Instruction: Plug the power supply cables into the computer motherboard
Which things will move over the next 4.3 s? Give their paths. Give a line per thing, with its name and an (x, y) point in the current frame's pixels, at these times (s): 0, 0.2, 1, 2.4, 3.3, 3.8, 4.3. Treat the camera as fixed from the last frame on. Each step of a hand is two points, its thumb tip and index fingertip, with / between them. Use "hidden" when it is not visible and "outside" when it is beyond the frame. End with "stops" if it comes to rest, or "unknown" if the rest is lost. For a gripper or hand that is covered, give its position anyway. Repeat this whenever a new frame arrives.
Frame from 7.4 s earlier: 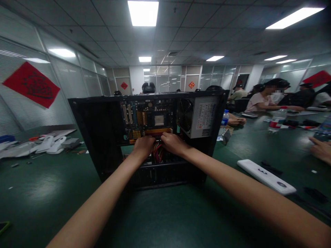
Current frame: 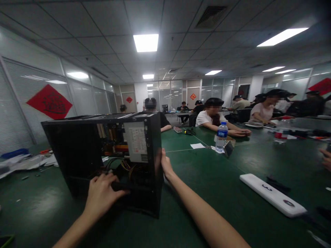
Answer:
black open computer case: (106, 160) (129, 159) (153, 152) (148, 154) stops
multicolored power supply cable bundle: (128, 167) (128, 167) (128, 167) (160, 164) (148, 156) (160, 160) (159, 163)
left hand: (128, 188)/(119, 186) (153, 183)/(144, 182) (166, 185)/(165, 180) (156, 174)/(158, 156) (141, 158)/(141, 143) (157, 166)/(158, 152) (159, 169)/(158, 149)

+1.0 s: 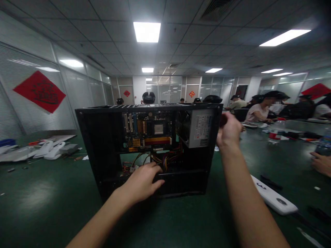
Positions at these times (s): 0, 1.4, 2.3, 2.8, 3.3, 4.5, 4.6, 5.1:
multicolored power supply cable bundle: (162, 161) (160, 161) (144, 151) (156, 156) (156, 159) (152, 152) (156, 148) (155, 151)
left hand: (163, 182)/(162, 177) (153, 171)/(157, 153) (139, 154)/(139, 138) (155, 163)/(157, 148) (158, 166)/(157, 145) (151, 160)/(155, 142) (151, 162)/(153, 138) (149, 168)/(155, 144)
right hand: (228, 109)/(218, 117) (154, 149)/(156, 157) (149, 145)/(146, 149) (148, 153)/(149, 159) (147, 152)/(142, 154) (140, 161)/(140, 150) (143, 156)/(148, 149) (141, 159)/(149, 156)

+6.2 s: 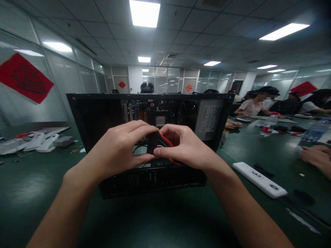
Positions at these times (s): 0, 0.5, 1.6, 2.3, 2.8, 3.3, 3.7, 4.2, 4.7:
multicolored power supply cable bundle: (163, 142) (164, 141) (168, 142) (157, 150) (160, 151) (160, 151) (158, 152) stops
left hand: (153, 153)/(158, 133) (156, 152)/(161, 128) (159, 156)/(165, 131) (153, 158)/(153, 133) (151, 140)/(150, 137) (154, 144)/(156, 144) (155, 144)/(155, 144) stops
right hand: (153, 156)/(157, 143) (153, 148)/(159, 140) (157, 151)/(153, 125) (160, 141)/(147, 132) (161, 138)/(155, 134) (171, 142)/(168, 141) (168, 145)/(165, 143) (166, 147)/(166, 145) (164, 147)/(163, 145)

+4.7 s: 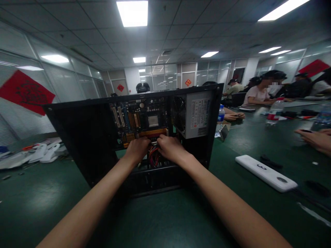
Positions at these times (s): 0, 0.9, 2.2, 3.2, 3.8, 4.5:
left hand: (150, 146)/(150, 146) (151, 145)/(152, 144) (152, 146)/(153, 143) (151, 145)/(152, 144) (152, 145)/(152, 144) (136, 134)/(135, 136)
right hand: (160, 147)/(160, 145) (160, 144)/(159, 143) (163, 145)/(159, 144) (163, 144)/(160, 145) (163, 143)/(161, 144) (168, 132)/(167, 136)

